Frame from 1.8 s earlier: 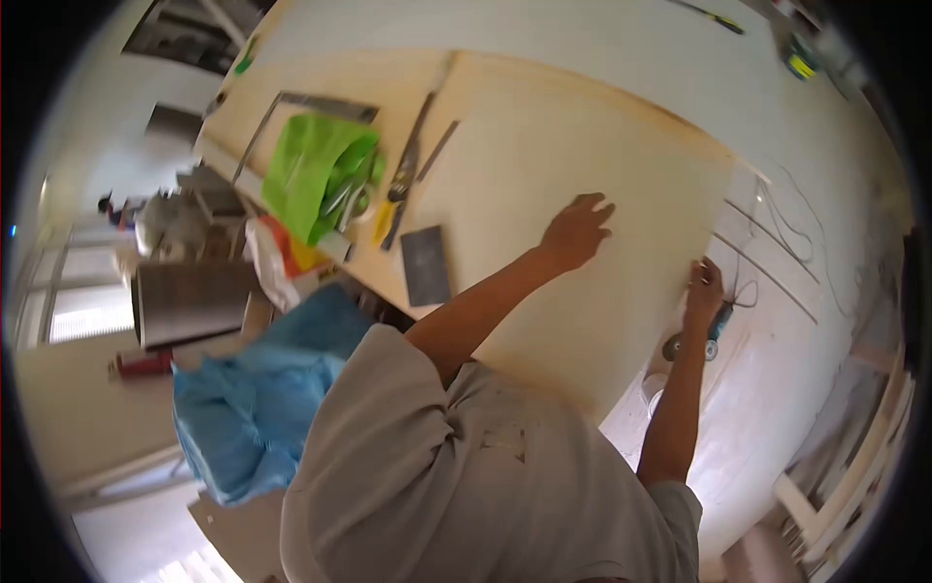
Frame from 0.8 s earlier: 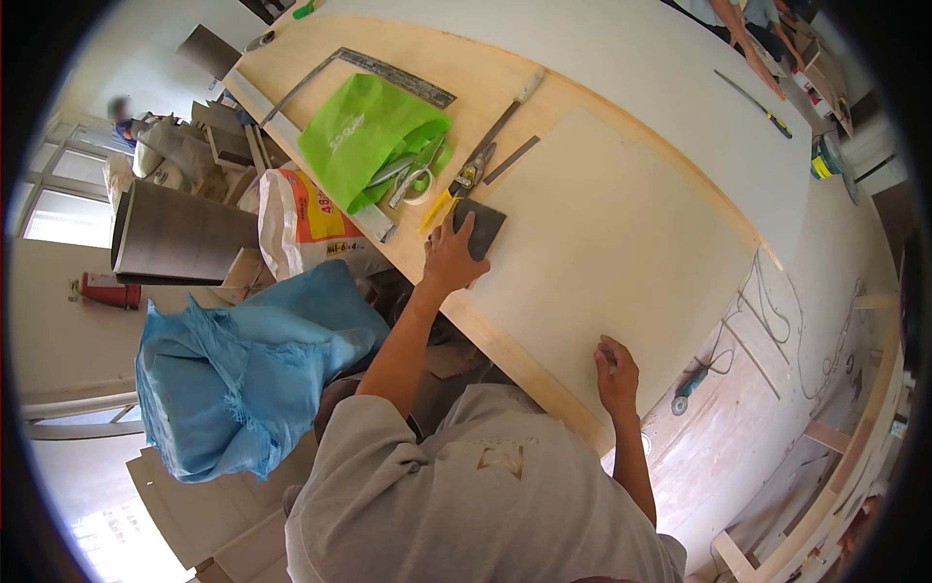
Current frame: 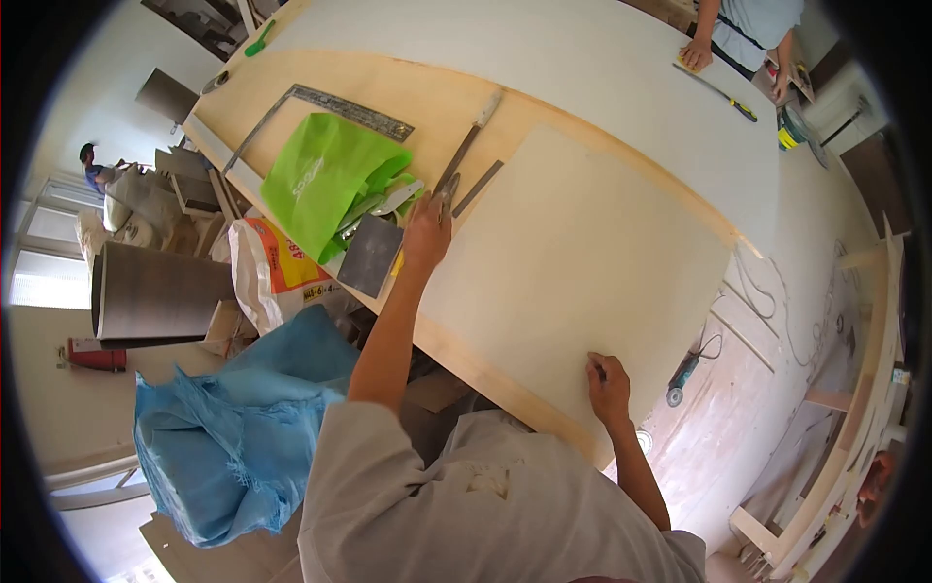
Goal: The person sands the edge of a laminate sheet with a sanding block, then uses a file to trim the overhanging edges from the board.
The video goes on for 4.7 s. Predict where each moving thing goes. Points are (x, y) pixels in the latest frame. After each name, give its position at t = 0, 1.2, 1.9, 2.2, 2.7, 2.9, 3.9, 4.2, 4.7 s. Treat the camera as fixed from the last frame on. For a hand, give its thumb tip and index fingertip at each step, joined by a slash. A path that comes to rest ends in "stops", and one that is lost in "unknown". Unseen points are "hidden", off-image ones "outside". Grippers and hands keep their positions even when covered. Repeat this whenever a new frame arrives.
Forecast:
long metal file with pale handle: (469, 141) (717, 378) (695, 386) (688, 395) (658, 433) (657, 446) (666, 464) stops
cream laminate sheet: (582, 262) (582, 262) (574, 293) (569, 289) (559, 294) (559, 295) (555, 307) stops
left hand: (447, 213)/(438, 196) (718, 306)/(729, 287) (708, 271)/(714, 238) (704, 271)/(706, 242) (700, 270)/(702, 245) (700, 270)/(704, 248) (691, 268)/(688, 240) (696, 281)/(704, 256) (701, 280)/(704, 261)
right hand: (592, 367)/(592, 356) (666, 425)/(672, 420) (641, 432)/(654, 424) (635, 439)/(646, 431) (591, 465)/(606, 464) (583, 469)/(600, 467) (594, 472)/(602, 477) stops

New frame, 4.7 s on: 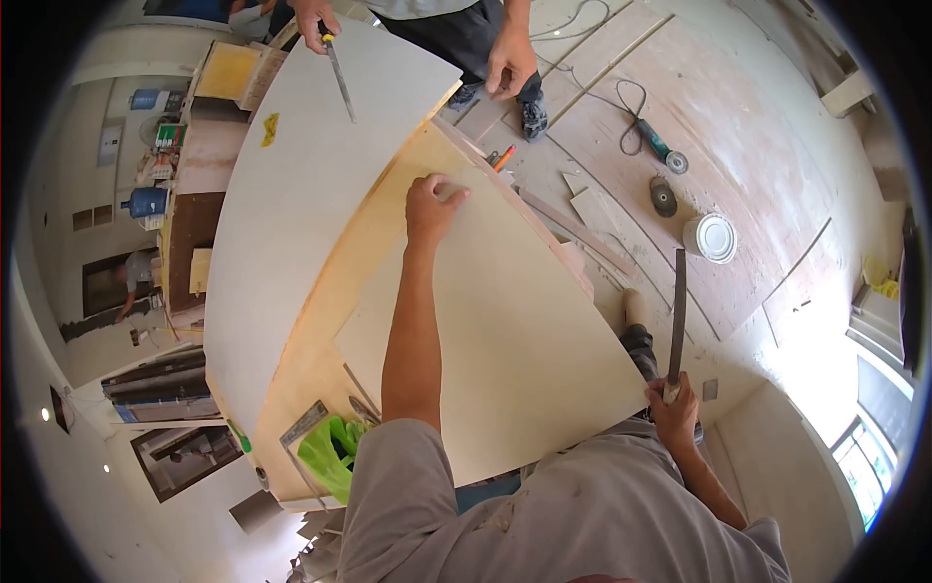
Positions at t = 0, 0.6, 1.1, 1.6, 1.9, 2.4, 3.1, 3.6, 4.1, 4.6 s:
long metal file with pale handle: (679, 324) (674, 330) (678, 331) (679, 332) (678, 329) (678, 329) (680, 330) (676, 330) (673, 327) (633, 285)
left hand: (467, 195)/(446, 183) (465, 194)/(445, 185) (465, 197)/(445, 187) (465, 197)/(444, 186) (464, 196)/(444, 183) (479, 208)/(466, 180) (479, 208)/(465, 178) (494, 216)/(469, 178) (525, 228)/(473, 177) (518, 239)/(469, 176)
right hand: (651, 393)/(666, 385) (651, 392)/(665, 387) (652, 392)/(664, 386) (652, 392)/(665, 386) (651, 394)/(665, 387) (651, 392)/(663, 385) (651, 393)/(664, 385) (651, 394)/(662, 385) (651, 391)/(661, 382) (649, 358)/(657, 335)

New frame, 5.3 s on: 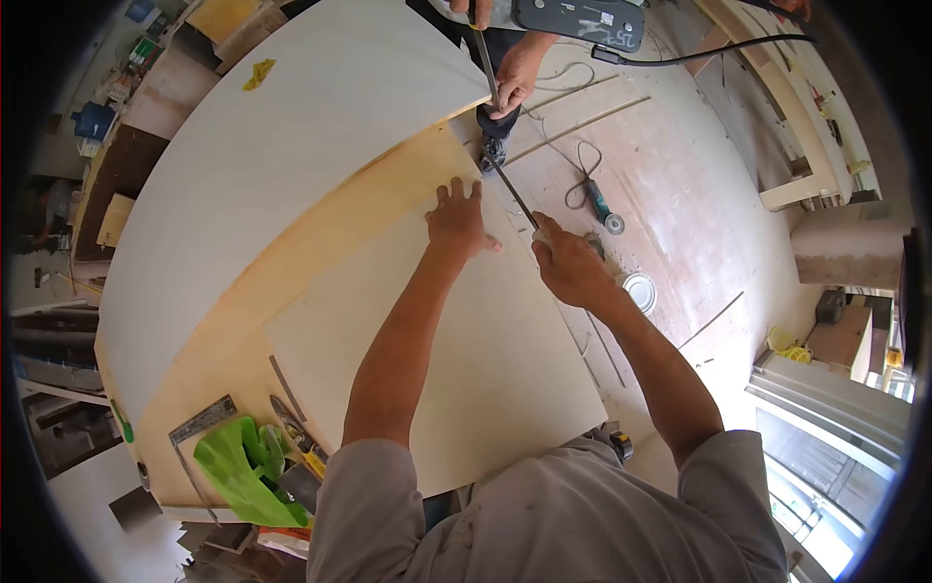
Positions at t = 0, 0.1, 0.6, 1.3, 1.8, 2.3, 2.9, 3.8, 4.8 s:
right hand: (538, 245)/(541, 217) (533, 245)/(536, 216) (530, 244)/(529, 223) (526, 239)/(528, 216) (538, 264)/(542, 235) (538, 252)/(535, 226) (530, 240)/(530, 226) (519, 226)/(512, 212) (530, 230)/(525, 223)

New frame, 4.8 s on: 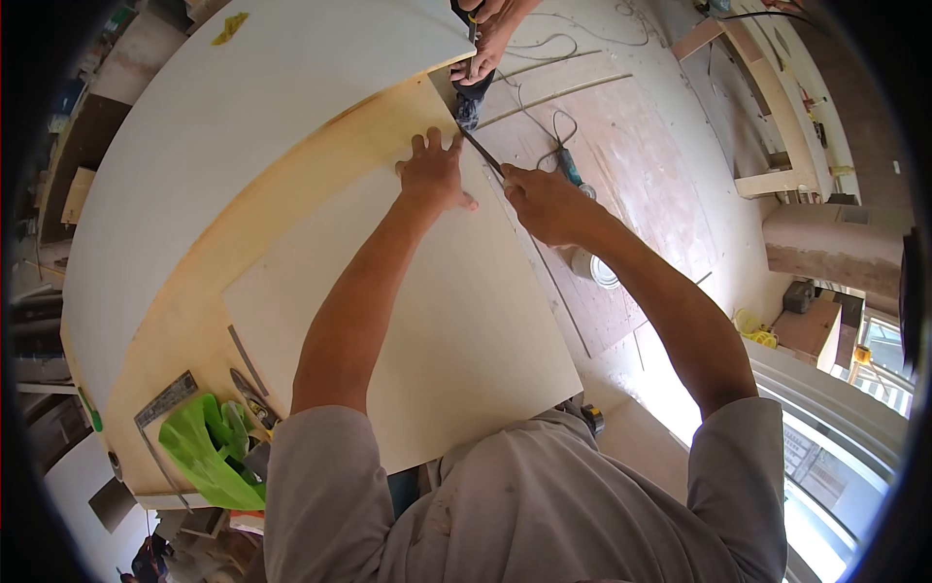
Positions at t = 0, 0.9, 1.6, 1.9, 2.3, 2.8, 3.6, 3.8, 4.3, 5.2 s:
long metal file with pale handle: (497, 168) (489, 164) (495, 165) (520, 209) (532, 256) (539, 254) (543, 232) (515, 175) (492, 158) (490, 152)
left hand: (469, 211)/(456, 135) (468, 209)/(456, 136) (467, 208)/(445, 133) (466, 206)/(429, 130) (465, 205)/(428, 130) (458, 210)/(423, 133) (466, 213)/(451, 137) stops
right hand: (512, 188)/(507, 181) (507, 179)/(504, 193) (504, 190)/(512, 175) (539, 276)/(551, 250) (545, 327)/(561, 297) (547, 328)/(565, 298) (549, 271)/(555, 241) (530, 211)/(530, 184) (514, 174)/(508, 185) (504, 172)/(491, 160)

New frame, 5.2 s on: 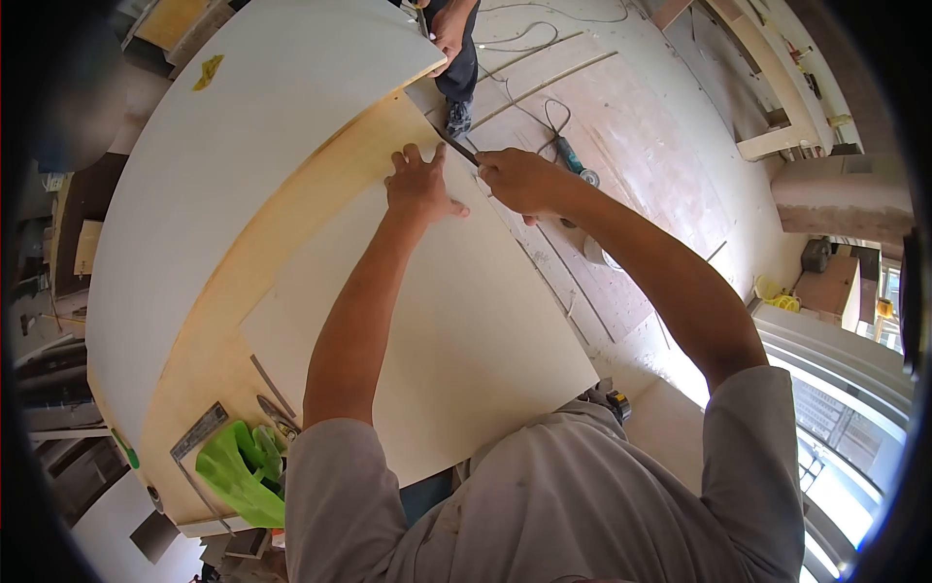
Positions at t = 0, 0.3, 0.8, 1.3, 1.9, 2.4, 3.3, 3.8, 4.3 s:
right hand: (488, 176)/(476, 166) (485, 184)/(470, 167) (488, 184)/(479, 170) (488, 179)/(484, 186) (487, 188)/(484, 188) (484, 179)/(483, 185) (469, 163)/(463, 156) (473, 166)/(469, 160) (476, 167)/(474, 167)

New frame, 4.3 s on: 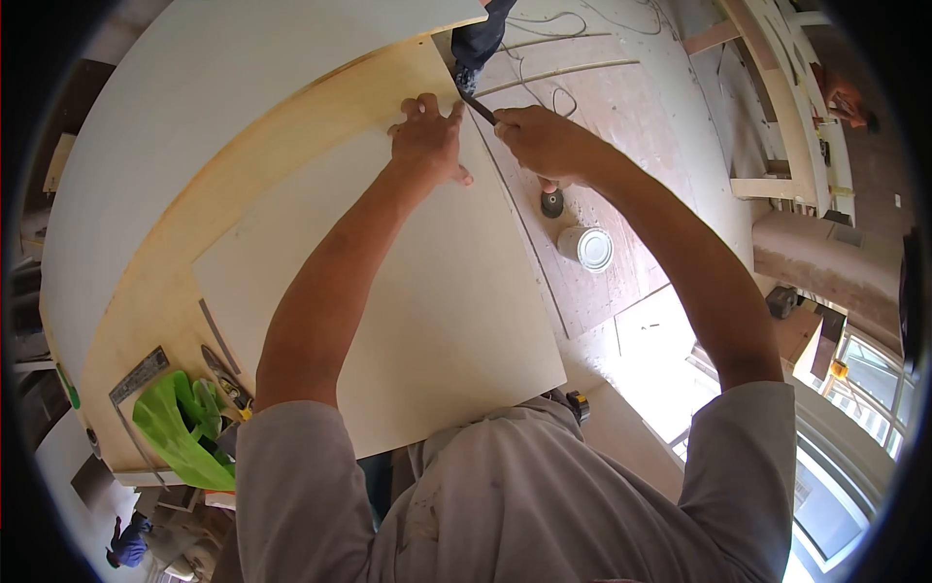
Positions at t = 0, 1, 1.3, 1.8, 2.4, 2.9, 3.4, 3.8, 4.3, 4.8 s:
long metal file with pale handle: (492, 120) (495, 135) (497, 135) (491, 147) (500, 149) (496, 159) (497, 169) (511, 179) (516, 184) (512, 197)
left hand: (459, 181)/(456, 102) (461, 181)/(459, 102) (464, 180)/(457, 104) (460, 180)/(458, 103) (463, 182)/(456, 104) (464, 181)/(457, 104) (459, 180)/(455, 104) (471, 193)/(455, 117) stops
right hand: (503, 133)/(496, 134) (500, 148)/(495, 138) (507, 146)/(499, 141) (496, 153)/(491, 146) (506, 160)/(504, 150) (512, 177)/(502, 179) (511, 185)/(500, 174) (533, 197)/(523, 185) (533, 203)/(525, 182) (526, 213)/(517, 193)

